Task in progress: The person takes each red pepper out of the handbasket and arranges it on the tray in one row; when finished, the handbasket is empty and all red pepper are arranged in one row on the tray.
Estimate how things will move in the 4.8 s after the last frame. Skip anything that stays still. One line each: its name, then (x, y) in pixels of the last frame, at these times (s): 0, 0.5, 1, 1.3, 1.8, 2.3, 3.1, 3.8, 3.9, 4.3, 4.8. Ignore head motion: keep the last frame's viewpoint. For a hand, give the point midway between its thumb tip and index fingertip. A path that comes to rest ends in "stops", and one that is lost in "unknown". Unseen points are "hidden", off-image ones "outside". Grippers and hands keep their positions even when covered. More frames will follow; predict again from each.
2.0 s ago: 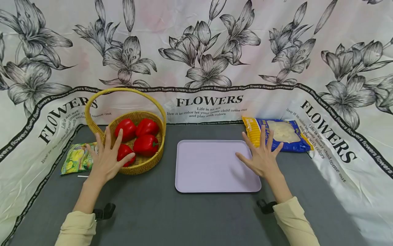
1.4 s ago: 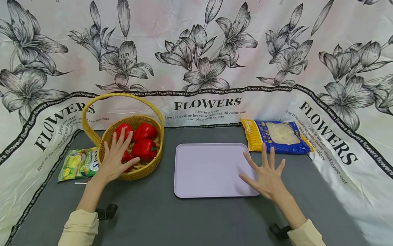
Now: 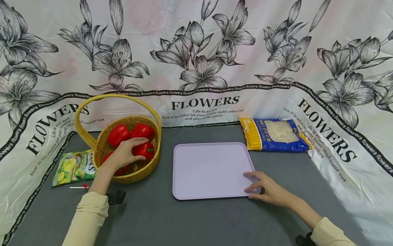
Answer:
red bell pepper: (143, 151) (143, 150) (140, 149) (140, 149) (139, 150) (139, 148) (145, 147) (175, 147) (180, 147) (199, 145) (216, 143)
left hand: (151, 149) (149, 147) (143, 144) (144, 146) (142, 148) (142, 144) (145, 140) (176, 140) (181, 141) (200, 140) (218, 138)
right hand: (248, 193) (254, 195) (254, 196) (255, 195) (257, 196) stops

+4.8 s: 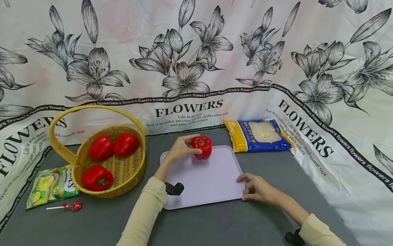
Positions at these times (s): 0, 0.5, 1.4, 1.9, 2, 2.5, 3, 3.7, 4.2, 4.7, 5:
red bell pepper: (202, 148) (212, 145) (220, 145) (224, 144) stops
left hand: (204, 142) (214, 140) (221, 139) (226, 140) (227, 140) (227, 141) (227, 140) (222, 141) (200, 150) (147, 163) (115, 170)

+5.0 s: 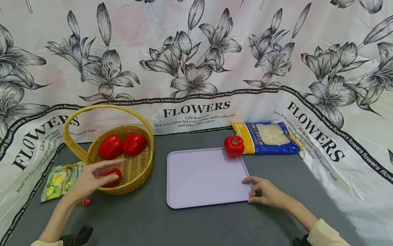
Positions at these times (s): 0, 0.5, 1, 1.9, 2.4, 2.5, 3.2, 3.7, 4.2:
red bell pepper: (109, 178) (109, 178) (111, 175) (114, 165) (116, 165) (116, 166) (116, 163) (127, 156) (143, 151)
left hand: (124, 168) (118, 174) (120, 173) (117, 161) (121, 161) (121, 161) (119, 156) (129, 149) (145, 146)

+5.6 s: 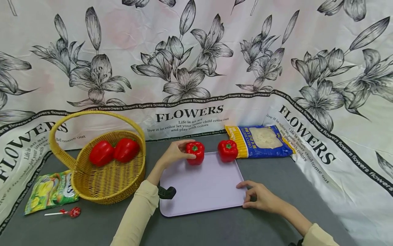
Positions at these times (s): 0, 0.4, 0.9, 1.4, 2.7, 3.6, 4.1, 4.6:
red bell pepper: (195, 153) (204, 153) (210, 152) stops
left hand: (199, 148) (208, 148) (214, 147) (215, 147) (133, 140) (131, 142) (130, 147) (132, 147)

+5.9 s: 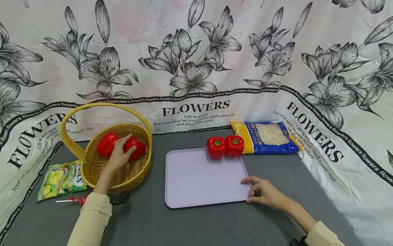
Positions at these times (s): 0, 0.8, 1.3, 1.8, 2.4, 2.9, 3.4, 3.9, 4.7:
red bell pepper: (134, 148) (127, 151) (125, 153) (125, 153) (123, 154) (127, 153) (145, 155) (171, 153) (185, 151)
left hand: (138, 141) (128, 146) (124, 149) (126, 148) (125, 148) (129, 146) (146, 149) (173, 147) (189, 146)

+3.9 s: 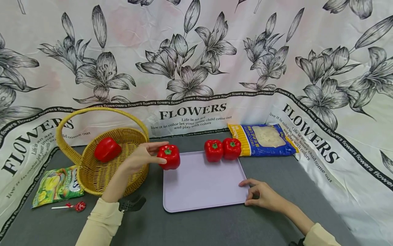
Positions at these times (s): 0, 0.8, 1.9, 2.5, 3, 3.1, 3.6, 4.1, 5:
red bell pepper: (168, 156) (183, 154) (197, 151) stops
left hand: (170, 151) (186, 148) (200, 147) (199, 148) (194, 147) (191, 147) (147, 149) (116, 142) (118, 144)

